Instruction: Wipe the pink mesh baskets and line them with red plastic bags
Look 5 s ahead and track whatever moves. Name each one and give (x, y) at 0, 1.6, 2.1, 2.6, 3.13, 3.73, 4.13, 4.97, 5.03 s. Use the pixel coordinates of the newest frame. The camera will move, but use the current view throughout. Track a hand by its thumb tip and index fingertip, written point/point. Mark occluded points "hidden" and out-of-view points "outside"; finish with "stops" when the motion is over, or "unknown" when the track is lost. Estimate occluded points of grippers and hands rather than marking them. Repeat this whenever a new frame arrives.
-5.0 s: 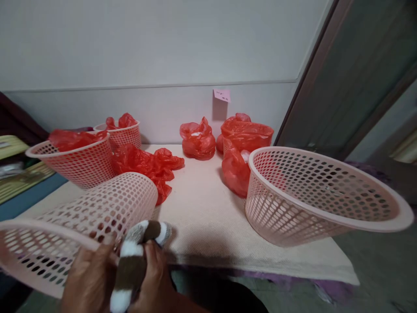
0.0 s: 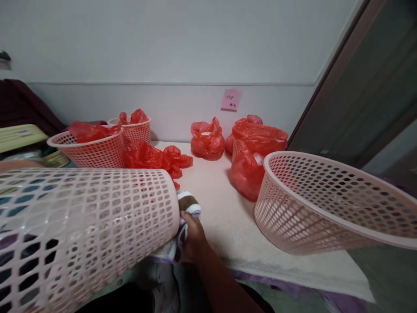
pink mesh basket: hidden hidden (161, 207) (200, 182) (196, 180) stops
brown and white striped cloth: (184, 217) hidden (132, 209) stops
red plastic bag: (151, 160) (151, 160) (151, 160) (151, 160) (151, 160) (151, 160) (151, 160) (139, 172) (139, 171)

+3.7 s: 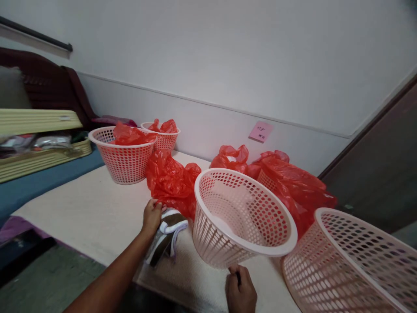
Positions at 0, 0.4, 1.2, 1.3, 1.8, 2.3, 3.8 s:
red plastic bag: (171, 184) (171, 184) (169, 187) (169, 187) (170, 184) (174, 187) outside
left hand: (165, 199)/(164, 199) (171, 213)/(169, 214) (161, 198)/(158, 199) (159, 200)/(156, 200) (179, 202)/(180, 187) (168, 187)/(166, 190) outside
right hand: (234, 274)/(230, 272) (235, 275)/(230, 272) (234, 275)/(229, 272) (233, 275)/(228, 272) (233, 276)/(227, 272) (233, 276)/(227, 273) outside

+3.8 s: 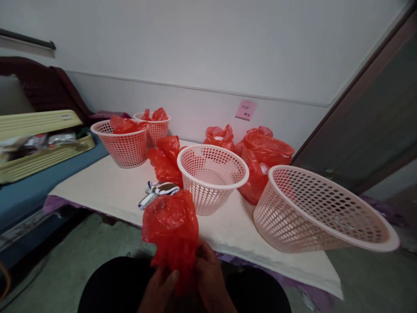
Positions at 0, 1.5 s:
red plastic bag: (172, 235) (175, 250)
left hand: (176, 268)/(177, 262) (151, 286)/(164, 271)
right hand: (190, 259)/(190, 244) (172, 273)/(166, 280)

